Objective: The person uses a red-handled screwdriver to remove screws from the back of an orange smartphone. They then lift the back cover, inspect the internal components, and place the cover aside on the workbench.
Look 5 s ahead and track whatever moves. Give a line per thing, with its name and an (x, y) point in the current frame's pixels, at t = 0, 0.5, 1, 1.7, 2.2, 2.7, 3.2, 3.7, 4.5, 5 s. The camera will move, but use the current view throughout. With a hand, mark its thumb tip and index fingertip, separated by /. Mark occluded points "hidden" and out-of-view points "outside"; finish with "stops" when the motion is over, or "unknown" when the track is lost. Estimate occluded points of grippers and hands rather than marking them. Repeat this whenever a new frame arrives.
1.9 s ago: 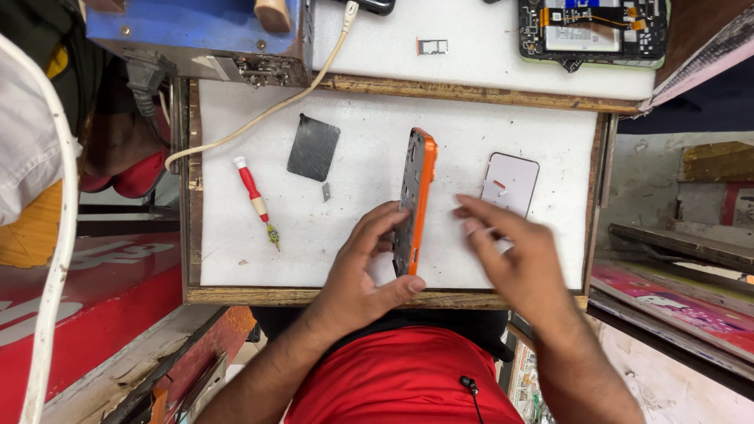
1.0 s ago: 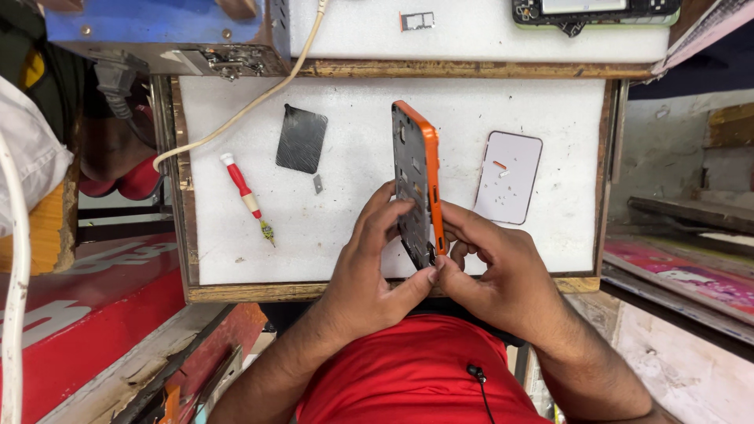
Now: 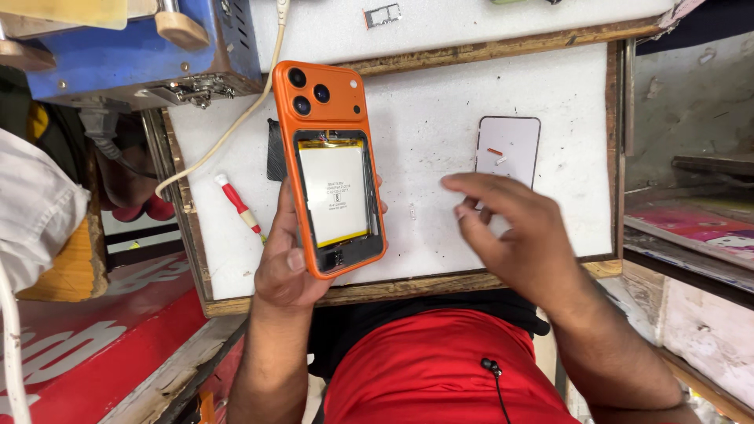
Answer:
orange smartphone: (330, 168) (343, 175) (351, 162) (410, 157) (417, 126) (341, 153) (366, 158) (405, 156) (426, 159) (434, 162)
left hand: (308, 256)/(327, 158) (268, 223)/(357, 164) (278, 210)/(364, 152) (426, 251)/(386, 152) (437, 241)/(389, 129) (367, 246)/(320, 147) (389, 251)/(343, 156) (423, 245)/(385, 161) (441, 233)/(422, 172) (442, 233)/(431, 175)
right hand: (458, 212)/(448, 183) (433, 224)/(424, 196) (443, 219)/(434, 193) (437, 247)/(424, 206) (455, 223)/(445, 189) (418, 222)/(413, 196) (497, 175)/(502, 165) (477, 193)/(473, 143) (468, 177)/(472, 128) (484, 168)/(485, 129)

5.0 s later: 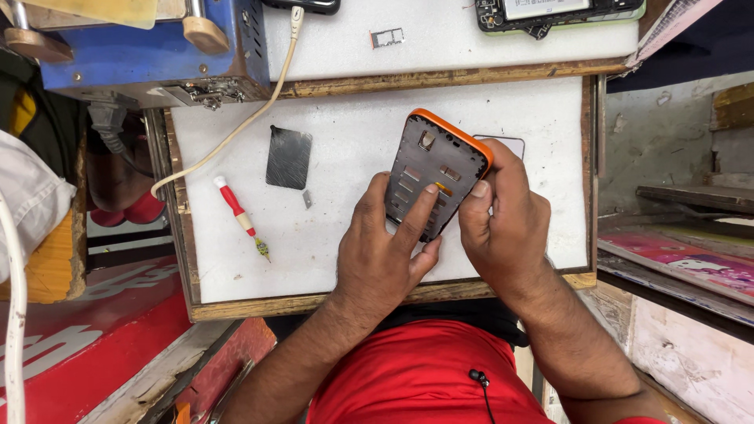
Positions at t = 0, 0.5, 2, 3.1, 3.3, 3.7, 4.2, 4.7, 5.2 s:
orange smartphone: (434, 174) (431, 183) (523, 248) (461, 253) (462, 243) (463, 225) (442, 216) (444, 228) (437, 202)
left hand: (438, 242)/(432, 186) (438, 238)/(431, 197) (523, 300)/(537, 268) (428, 271)/(430, 250) (425, 266)/(418, 248) (425, 240)/(409, 214) (423, 226)/(406, 195) (441, 260)/(431, 245) (455, 240)/(445, 177)
right hand: (482, 181)/(482, 145) (491, 193)/(479, 156) (662, 188)/(577, 178) (526, 140)/(425, 171) (550, 146)/(435, 176) (556, 145)/(455, 177) (469, 205)/(454, 180) (476, 238)/(463, 211) (491, 214)/(473, 149)

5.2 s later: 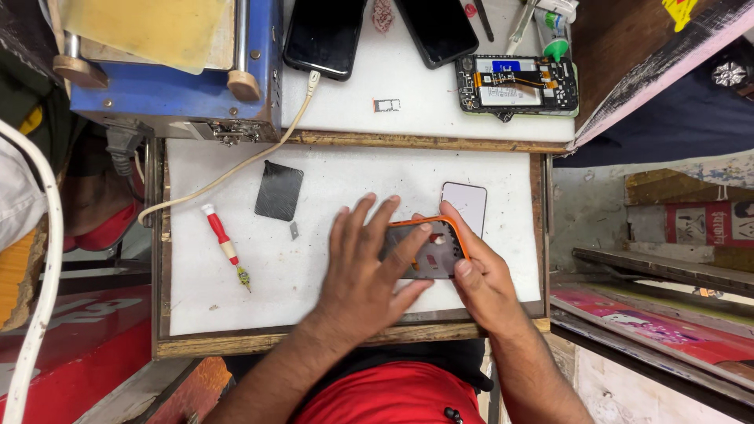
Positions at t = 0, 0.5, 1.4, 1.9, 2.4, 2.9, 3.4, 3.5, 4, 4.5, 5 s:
orange smartphone: (418, 250) (414, 246) (422, 254) (427, 256) (450, 268) (441, 263) (442, 261) (441, 259) (444, 254) stops
left hand: (431, 285)/(429, 227) (424, 278)/(399, 212) (429, 280)/(402, 219) (416, 255)/(414, 233) (439, 272)/(440, 262) (430, 262)/(434, 239) (437, 263)/(436, 243) (435, 260)/(435, 240) (433, 257)/(433, 246) (426, 265)/(433, 225) (418, 267)/(427, 219)
right hand: (465, 262)/(447, 206) (474, 246)/(449, 219) (474, 250)/(451, 229) (473, 237)/(436, 231) (490, 259)/(457, 253) (487, 233)/(455, 236) (475, 225)/(457, 235) (475, 220)/(455, 231) (494, 205)/(469, 219) (488, 209)/(463, 219) (482, 214)/(459, 222)

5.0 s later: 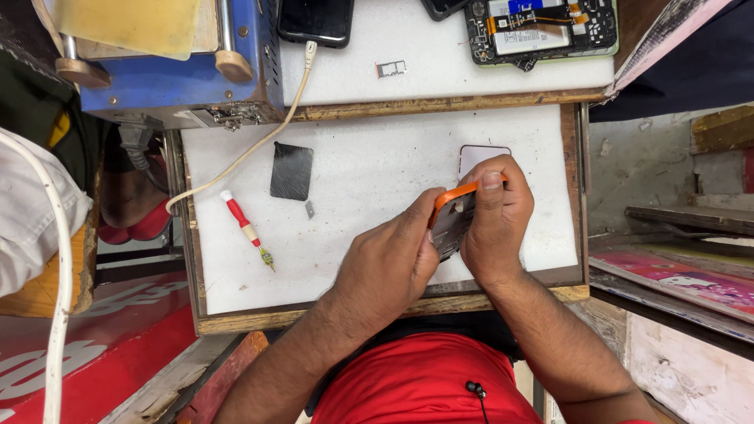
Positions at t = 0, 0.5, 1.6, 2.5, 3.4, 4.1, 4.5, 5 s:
orange smartphone: (454, 220) (456, 222) (473, 225) (409, 227) (410, 205) (511, 203) (515, 212) (513, 219)
left hand: (429, 238)/(434, 188) (430, 243)/(438, 192) (458, 259)/(451, 202) (390, 265)/(405, 224) (402, 241)/(400, 190) (485, 186)/(506, 190) (495, 194)/(516, 199) (499, 228)/(501, 200)
right hand: (493, 177)/(473, 188) (492, 179)/(470, 190) (519, 177)/(483, 196) (508, 233)/(499, 224) (454, 206)/(458, 167) (576, 204)/(572, 152) (563, 209)/(572, 162) (542, 205)/(584, 181)

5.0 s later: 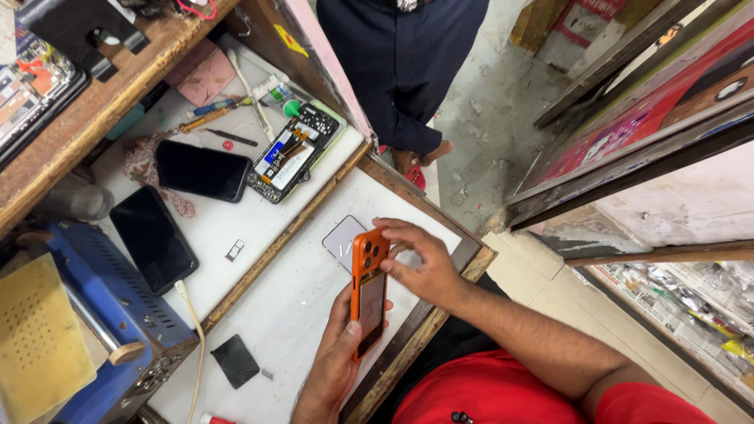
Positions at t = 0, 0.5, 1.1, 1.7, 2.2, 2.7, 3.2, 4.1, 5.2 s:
orange smartphone: (369, 294) (356, 288) (350, 287) (348, 284) (367, 285) (372, 295) (338, 299) (327, 326) (336, 329)
thin dark pry card: (236, 362) (236, 362) (236, 362) (236, 362) (236, 362) (236, 362) (236, 362) (268, 370) hidden
left hand: (353, 318)/(364, 281) (340, 315)/(347, 276) (341, 311)/(341, 278) (342, 312)/(338, 283) (369, 325)/(367, 287) (383, 331)/(372, 287) (250, 391)/(233, 375) (266, 369)/(255, 358) (268, 340)/(258, 332)
right hand: (383, 264)/(383, 232) (372, 264)/(375, 227) (377, 258)/(366, 227) (383, 243)/(364, 225) (400, 252)/(379, 240) (382, 272)/(372, 241) (334, 291)/(326, 260) (325, 319)/(313, 295) (338, 326)/(325, 302)

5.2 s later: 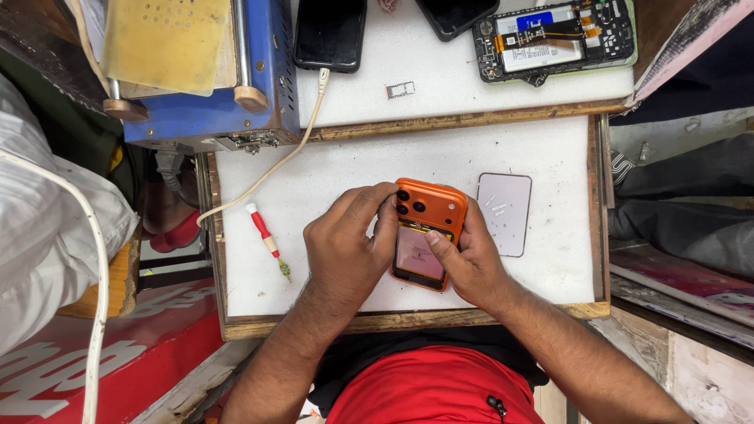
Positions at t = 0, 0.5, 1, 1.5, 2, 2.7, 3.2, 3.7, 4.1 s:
orange smartphone: (425, 234) (424, 235) (429, 238) (429, 233) (429, 234) (433, 239) (433, 240) (434, 243) (441, 241)
left hand: (389, 198)/(390, 184) (386, 202)/(397, 184) (403, 199)/(416, 184) (405, 198)/(415, 181) (412, 190)/(419, 177) (427, 191)/(437, 182) (431, 197)/(435, 186) (436, 200)/(438, 190) (433, 209)/(433, 199)

